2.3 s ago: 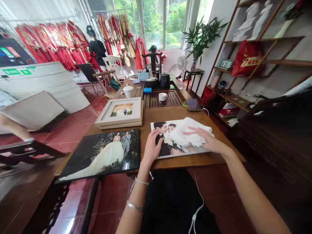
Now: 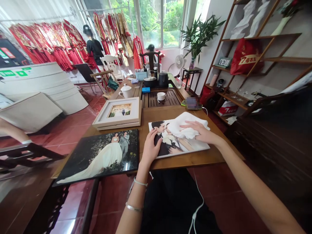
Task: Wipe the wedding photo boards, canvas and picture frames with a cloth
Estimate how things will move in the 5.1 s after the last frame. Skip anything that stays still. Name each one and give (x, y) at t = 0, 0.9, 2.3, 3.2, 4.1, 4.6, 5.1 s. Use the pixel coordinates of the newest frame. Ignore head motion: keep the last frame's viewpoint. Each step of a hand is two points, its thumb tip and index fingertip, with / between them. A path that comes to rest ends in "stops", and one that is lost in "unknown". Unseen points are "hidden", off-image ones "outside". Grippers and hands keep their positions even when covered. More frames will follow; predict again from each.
white cleaning cloth: (188, 126) (175, 131) (191, 142) (178, 133) (177, 132) (189, 143) (173, 122)
right hand: (196, 137)/(180, 128) (186, 146)/(167, 138) (199, 155)/(185, 151) (188, 149)/(171, 142) (187, 148)/(168, 138) (197, 156)/(183, 152) (177, 134)/(165, 125)

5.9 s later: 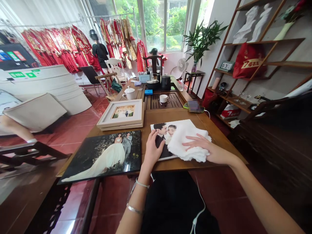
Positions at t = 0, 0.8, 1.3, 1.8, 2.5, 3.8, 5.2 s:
white cleaning cloth: (190, 142) (180, 144) (193, 132) (178, 137) (193, 125) (182, 122) (179, 133)
right hand: (198, 155)/(184, 152) (187, 159)/(170, 152) (201, 145)/(185, 134) (188, 153)/(169, 146) (199, 136)/(185, 128) (188, 132)/(176, 126) (189, 150)/(171, 142)

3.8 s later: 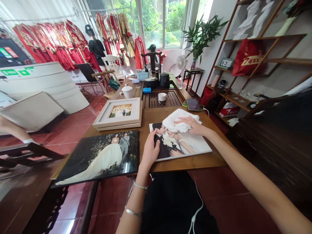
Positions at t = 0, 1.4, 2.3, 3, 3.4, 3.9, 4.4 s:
white cleaning cloth: (181, 121) (178, 133) (174, 131) (193, 134) (182, 133) (188, 150) (188, 143)
white wedding photo board: (179, 140) (179, 140) (178, 140) (179, 139) (178, 139) (175, 141) (171, 136)
left hand: (158, 140)/(158, 130) (156, 138)/(159, 135) (157, 136)/(155, 129) (156, 139)/(156, 130) (156, 139)/(154, 129) (156, 140)/(146, 130) (156, 128)/(148, 122)
right hand: (188, 131)/(175, 125) (188, 150)/(170, 142) (184, 144)/(165, 138) (200, 145)/(188, 139) (188, 147)/(174, 140) (188, 168)/(179, 156) (187, 151)/(182, 143)

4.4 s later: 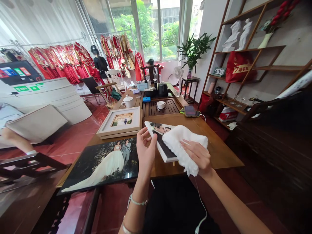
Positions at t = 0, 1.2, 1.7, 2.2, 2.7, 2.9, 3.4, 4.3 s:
white cleaning cloth: (185, 147) hidden (198, 142) (195, 142) (200, 137) (191, 130) (197, 147) (186, 130)
white wedding photo board: (170, 141) (174, 144) (176, 145) stops
left hand: (155, 134)/(147, 129) (152, 138)/(153, 143) (164, 147)/(154, 141) (164, 148)/(158, 146) (162, 148)/(160, 141) (160, 147)/(160, 141) stops

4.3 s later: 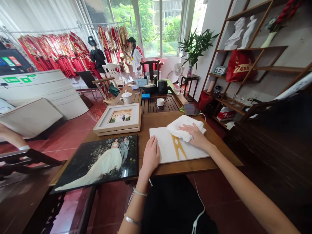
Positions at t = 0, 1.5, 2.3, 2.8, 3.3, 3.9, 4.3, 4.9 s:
white cleaning cloth: (186, 128) (197, 144) (192, 155) (182, 126) (183, 151) (171, 129) (174, 138) (189, 140)
right hand: (187, 138)/(178, 130) (200, 159)/(188, 149) (193, 169)/(180, 159) (182, 136)/(173, 128) (187, 164)/(174, 158) (176, 137)/(161, 131) (179, 149)/(162, 144) (191, 150)/(179, 144)

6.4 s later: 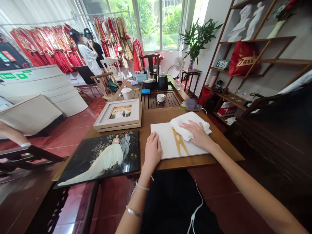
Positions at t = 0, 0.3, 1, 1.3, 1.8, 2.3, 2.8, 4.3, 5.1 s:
white cleaning cloth: (190, 125) (199, 148) (173, 126) (182, 146) (184, 126) (178, 140) (181, 134) (182, 124) (194, 133)
right hand: (194, 138)/(179, 128) (202, 160)/(188, 153) (176, 136)/(164, 129) (184, 156)/(173, 152) (186, 136)/(176, 129) (186, 155)/(169, 148) (186, 146)/(173, 139) (187, 134)/(175, 129) (200, 144)/(189, 138)

